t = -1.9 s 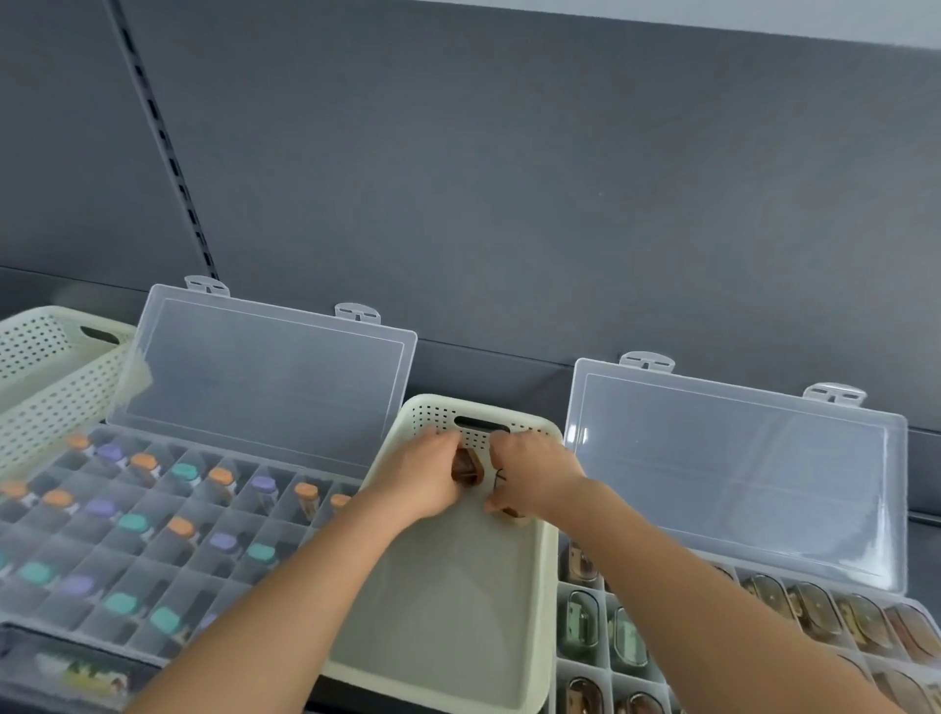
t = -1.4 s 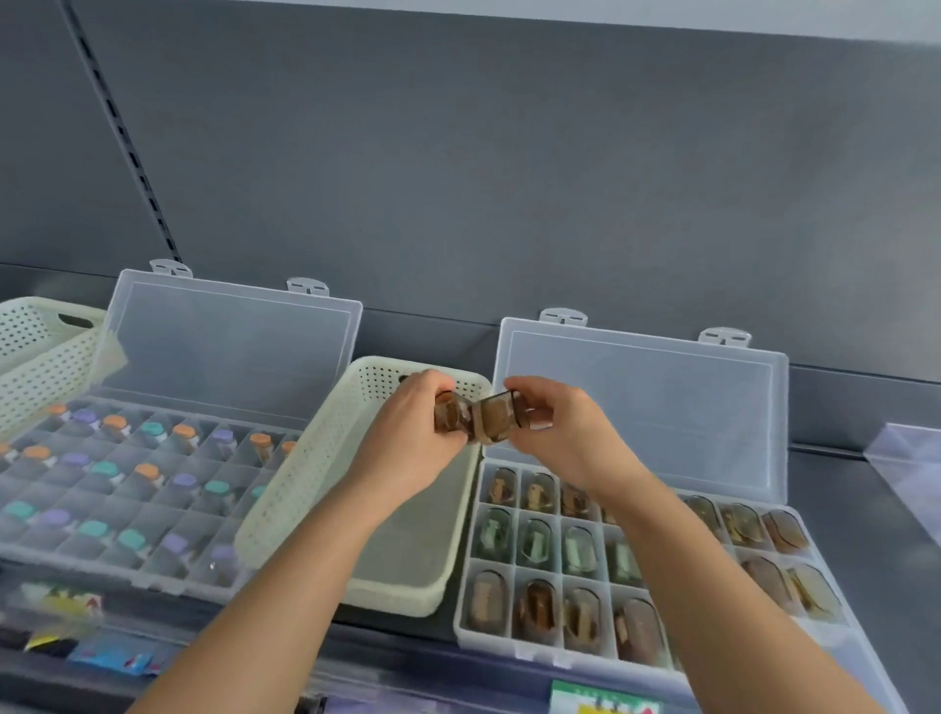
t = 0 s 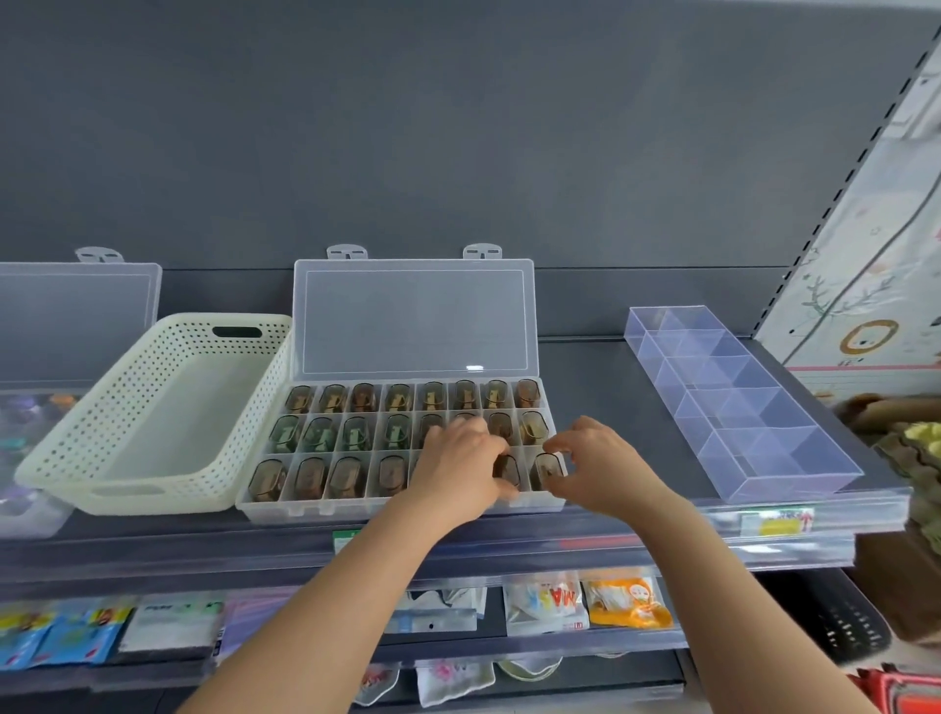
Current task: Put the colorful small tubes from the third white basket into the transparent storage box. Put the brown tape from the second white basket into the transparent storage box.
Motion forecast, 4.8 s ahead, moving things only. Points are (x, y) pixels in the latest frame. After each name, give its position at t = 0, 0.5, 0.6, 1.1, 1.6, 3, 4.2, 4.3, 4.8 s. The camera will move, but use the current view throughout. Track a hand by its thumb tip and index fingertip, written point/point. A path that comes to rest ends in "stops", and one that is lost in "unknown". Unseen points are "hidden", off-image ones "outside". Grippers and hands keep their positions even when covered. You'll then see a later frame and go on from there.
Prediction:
white perforated basket: (174, 412) (174, 412) (174, 412) (174, 412) (181, 415) outside outside outside outside
left hand: (518, 478)/(510, 436) (514, 470)/(507, 426) (501, 458)/(491, 420) (214, 432)/(233, 404) (78, 433)/(82, 398) outside outside outside outside
right hand: (540, 471)/(537, 440) (525, 459)/(531, 430) (514, 451)/(519, 423) (334, 430)/(332, 401) (231, 405)/(257, 390) outside outside outside outside

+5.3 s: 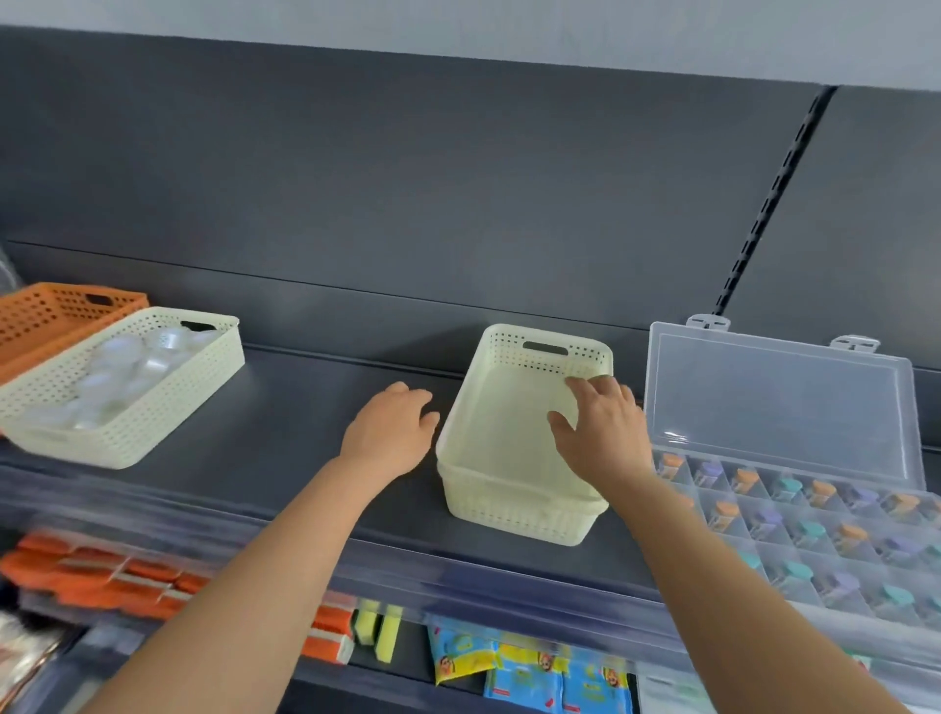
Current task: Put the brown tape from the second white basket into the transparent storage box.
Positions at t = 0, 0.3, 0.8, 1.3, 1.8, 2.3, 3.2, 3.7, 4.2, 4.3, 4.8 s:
cream perforated basket of clear tape: (125, 386) (125, 386) (125, 386) (112, 384) (161, 387) (217, 386) (609, 557) outside outside outside outside
left hand: (432, 405)/(429, 390) (294, 421)/(299, 406) (64, 405)/(83, 389) (29, 391)/(57, 368) (90, 375)/(110, 379) (140, 365)/(162, 368) (484, 479)/(497, 494) (857, 525)/(852, 541) outside outside outside
right hand: (554, 407)/(570, 377) (426, 402)/(434, 368) (192, 411)/(215, 391) (157, 398)/(172, 381) (225, 393)/(218, 401) (277, 402)/(266, 400) (787, 674)/(784, 622) outside outside outside outside

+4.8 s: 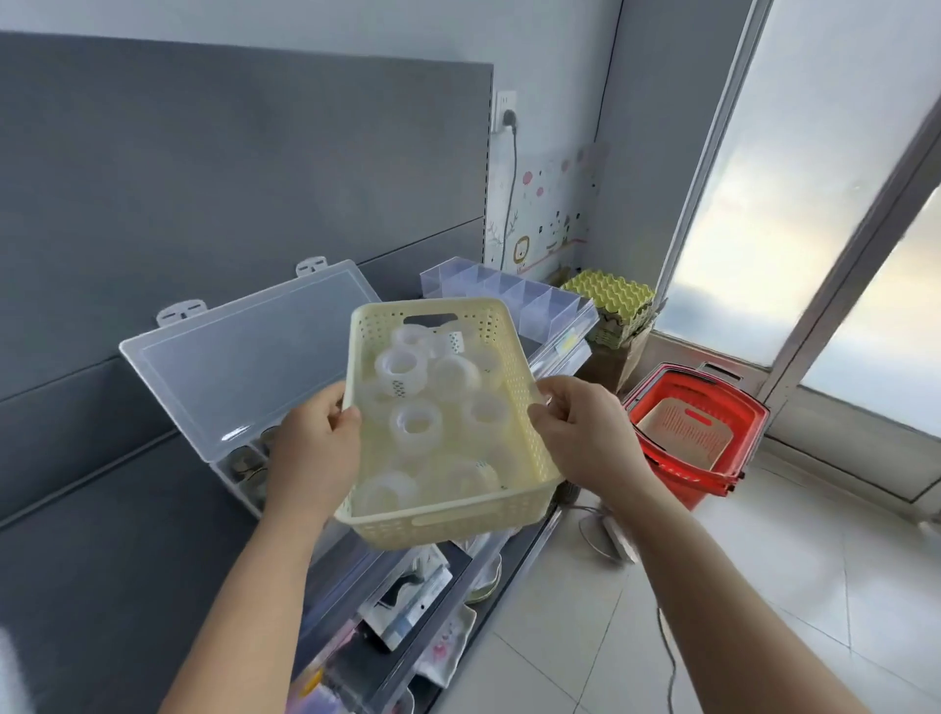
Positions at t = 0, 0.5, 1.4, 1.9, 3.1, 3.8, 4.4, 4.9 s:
cream perforated basket of clear tape: (444, 421) (479, 311) (487, 292) (472, 301) (475, 291) stops
clear tape roll: hidden hidden hidden hidden (457, 241) (458, 270) stops
clear tape roll: hidden hidden hidden hidden (459, 250) (459, 278) (465, 273) (470, 269)
left hand: (349, 409)/(364, 413) (412, 313)/(424, 303) (432, 311)/(435, 295) (421, 325)/(415, 318) (446, 251)/(443, 251) (437, 272)/(445, 279) (430, 262)/(434, 261) (430, 325)/(420, 323)
right hand: (539, 401)/(531, 392) (535, 296)/(526, 290) (505, 283)/(500, 287) (493, 300)/(494, 295) (468, 247)/(461, 250) (458, 267)/(461, 273) (455, 257)/(462, 264) (451, 304)/(441, 310)

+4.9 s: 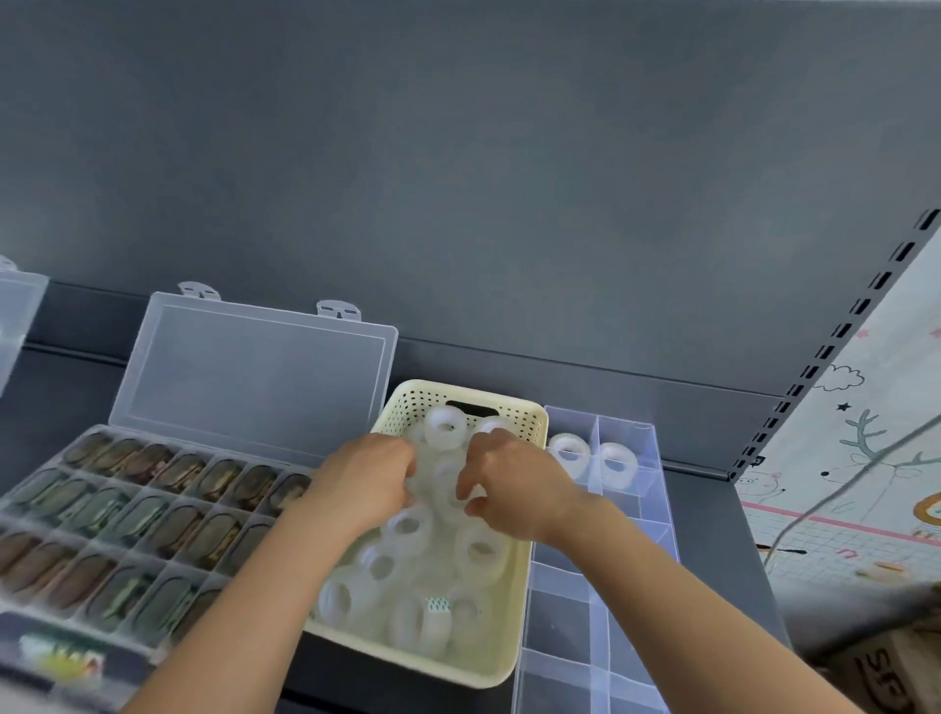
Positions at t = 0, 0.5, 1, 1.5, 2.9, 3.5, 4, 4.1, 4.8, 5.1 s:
clear tape roll: hidden (432, 470) (588, 410) (576, 441) stops
clear tape roll: hidden (473, 470) (623, 420) (619, 446) stops
clear tape roll: hidden hidden hidden hidden (436, 486) (579, 478) (565, 505) stops
clear tape roll: hidden hidden hidden hidden (491, 497) (628, 489) (625, 514) stops
left hand: (406, 491)/(406, 474) (424, 465)/(436, 451) (570, 401)/(583, 401) (568, 433)/(581, 442) (460, 502)/(438, 474) (546, 460)/(550, 465) (560, 473)/(553, 484) (561, 473)/(552, 490) (417, 538)/(388, 542) (434, 507)/(424, 516)
right hand: (464, 495)/(449, 487) (477, 471)/(470, 457) (639, 428)/(629, 421) (646, 458)/(639, 470) (491, 498)/(489, 486) (637, 489)/(626, 479) (627, 495)/(627, 502) (625, 492)/(621, 500) (486, 539)/(492, 537) (485, 528)/(483, 528)

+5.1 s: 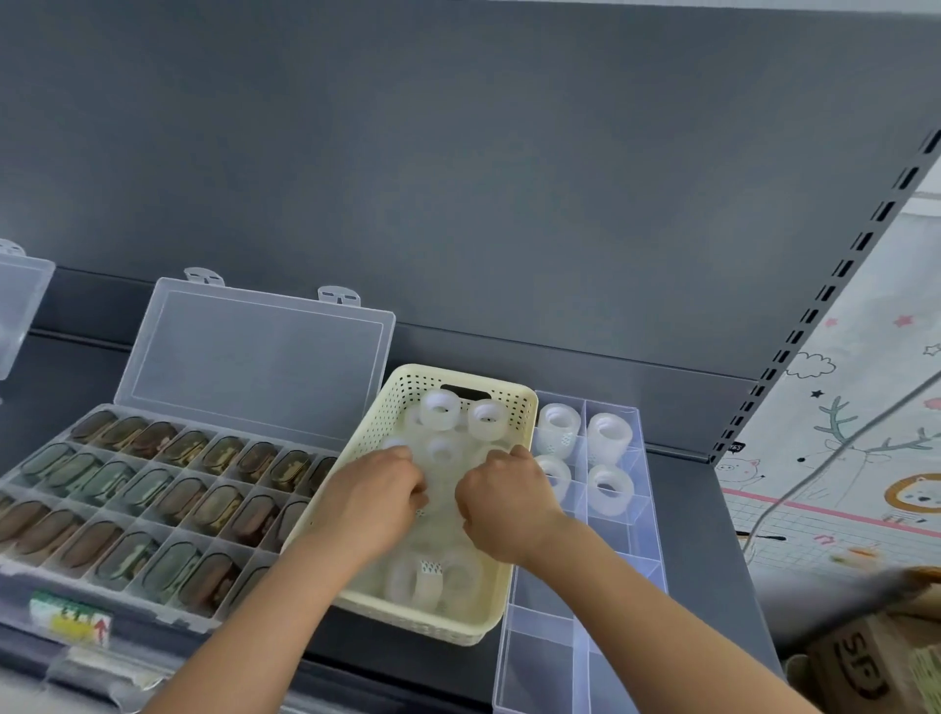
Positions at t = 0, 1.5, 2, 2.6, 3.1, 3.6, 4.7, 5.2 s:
clear tape roll: hidden hidden hidden (409, 517) (521, 440) (572, 491) (547, 534) (547, 534)
clear tape roll: hidden hidden (433, 582) (454, 539) (544, 446) (611, 506) (609, 554) (609, 554)
left hand: (429, 481)/(420, 490) (556, 449)/(551, 460) (407, 565)/(414, 538) (421, 515)/(409, 508) (514, 433)/(505, 438) (573, 485)/(564, 498) (538, 487)/(543, 495) (356, 546)/(333, 545)
right hand: (478, 500)/(475, 501) (606, 459)/(599, 466) (446, 567)/(446, 539) (444, 528)/(450, 524) (541, 456)/(541, 457) (616, 498)/(607, 493) (579, 489)/(574, 497) (389, 544)/(370, 513)

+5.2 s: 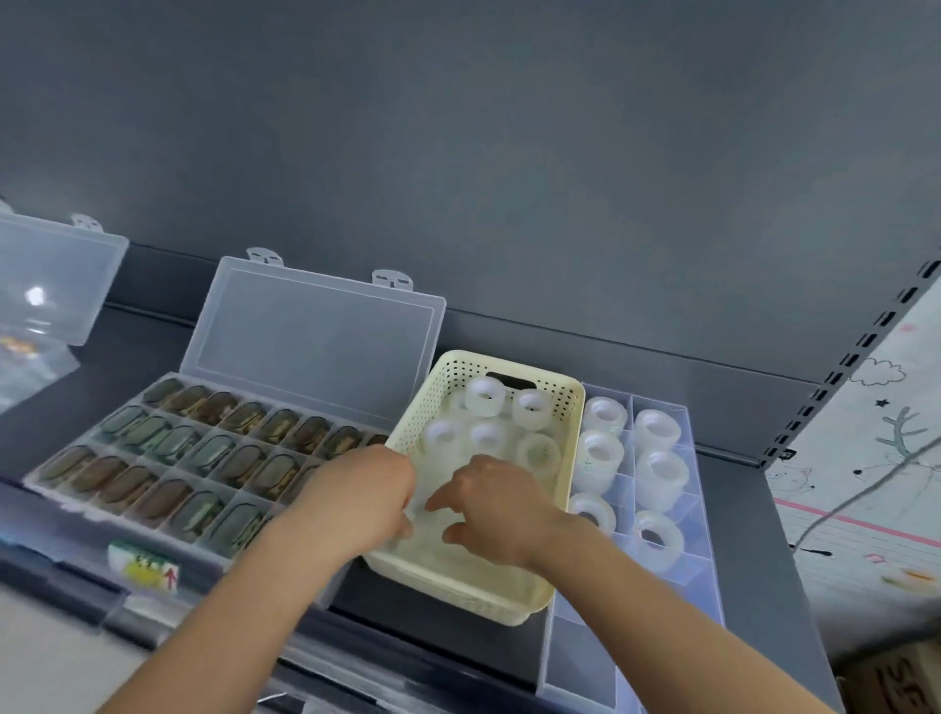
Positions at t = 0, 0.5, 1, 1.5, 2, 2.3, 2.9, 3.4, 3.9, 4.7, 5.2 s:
clear tape roll: hidden (436, 500) (551, 433) (608, 501) (606, 504) (602, 515) stops
clear tape roll: hidden hidden (581, 436) (663, 516) (659, 522) (660, 525) (662, 530) (662, 530) (662, 530) (662, 530) hidden
clear tape roll: hidden hidden hidden (449, 434) (449, 434) (449, 434) hidden hidden (596, 498) (596, 592) (587, 589)
clear tape roll: hidden hidden hidden (495, 438) (495, 438) (495, 437) (496, 436) (497, 434) (641, 496) (663, 616) (665, 617)
left hand: (404, 521)/(383, 518) (428, 490)/(434, 470) (552, 448)/(549, 402) (590, 489)/(596, 497) (605, 504)/(609, 507) (583, 470)/(575, 480) (428, 437)/(443, 440) (450, 423)/(443, 428) (586, 505)/(578, 511) (576, 558)/(563, 582) (590, 523)/(584, 536)
right hand: (435, 522)/(417, 491) (450, 498)/(448, 488) (585, 445)/(584, 436) (668, 513)/(664, 501) (658, 512)/(652, 511) (619, 479)/(614, 482) (483, 451)/(482, 430) (495, 431)/(493, 427) (661, 513)/(648, 492) (654, 595)/(659, 593) (623, 530)/(620, 532)

